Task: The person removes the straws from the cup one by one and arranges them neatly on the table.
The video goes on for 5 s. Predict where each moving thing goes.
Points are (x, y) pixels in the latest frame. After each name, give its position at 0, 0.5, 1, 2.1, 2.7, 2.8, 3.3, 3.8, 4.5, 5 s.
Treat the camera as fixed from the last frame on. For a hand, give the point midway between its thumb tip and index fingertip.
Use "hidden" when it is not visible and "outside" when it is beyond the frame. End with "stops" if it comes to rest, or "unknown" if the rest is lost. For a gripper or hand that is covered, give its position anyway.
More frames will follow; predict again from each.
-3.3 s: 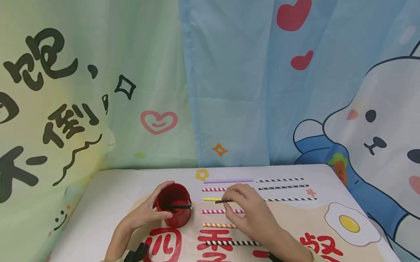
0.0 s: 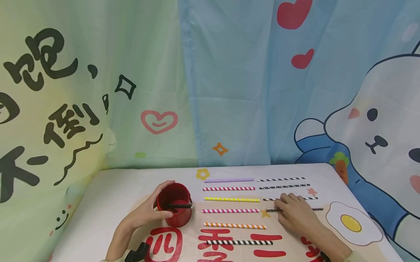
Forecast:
black straw with white pattern: (180, 206) (180, 206) (180, 206) (180, 206) (180, 206) (180, 206) (180, 205) (182, 203) (192, 199) (208, 196)
right hand: (281, 209) (281, 208) (274, 202) (221, 209) (195, 205) (193, 205) (193, 204) (192, 203) (203, 197) (217, 194)

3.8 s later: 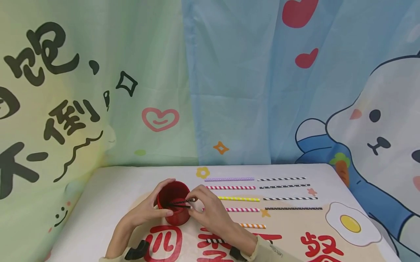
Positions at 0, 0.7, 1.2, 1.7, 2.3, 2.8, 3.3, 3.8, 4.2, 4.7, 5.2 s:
black straw with white pattern: (182, 202) (192, 198) (208, 195) (224, 195) (235, 203) (247, 213) (257, 215) (278, 213) (288, 219) (301, 227) (300, 226)
right hand: (192, 202) (203, 195) (218, 193) (233, 192) (233, 202) (236, 210) (245, 212) (264, 211) (273, 215) (284, 221) (284, 224)

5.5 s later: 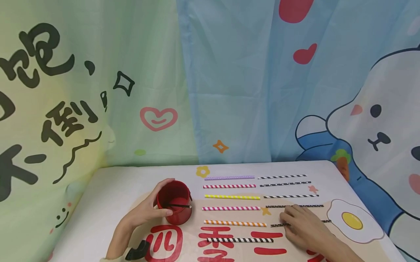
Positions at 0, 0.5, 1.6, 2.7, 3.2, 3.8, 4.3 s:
right hand: (285, 223) (285, 223) (275, 200) (212, 192) (192, 204) (189, 205) (189, 207)

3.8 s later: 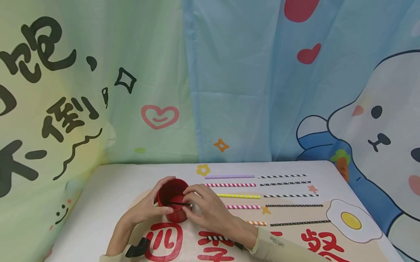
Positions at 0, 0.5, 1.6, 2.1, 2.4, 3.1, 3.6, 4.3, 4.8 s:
plain black straw: (179, 204) (178, 204) (176, 206) (179, 204) (182, 202) (192, 195) (205, 194) (231, 196) (247, 207)
right hand: (190, 203) (190, 205) (184, 207) (187, 204) (189, 202) (199, 196) (214, 196) (239, 198) (246, 207)

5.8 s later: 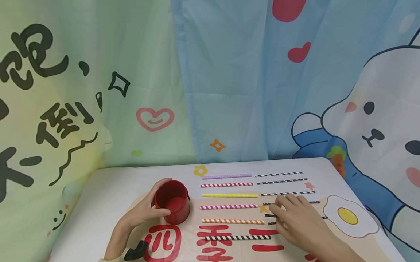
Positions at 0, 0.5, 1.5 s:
plain black straw: (295, 217) (304, 228) (306, 234)
right hand: (277, 214) (284, 223) (289, 233)

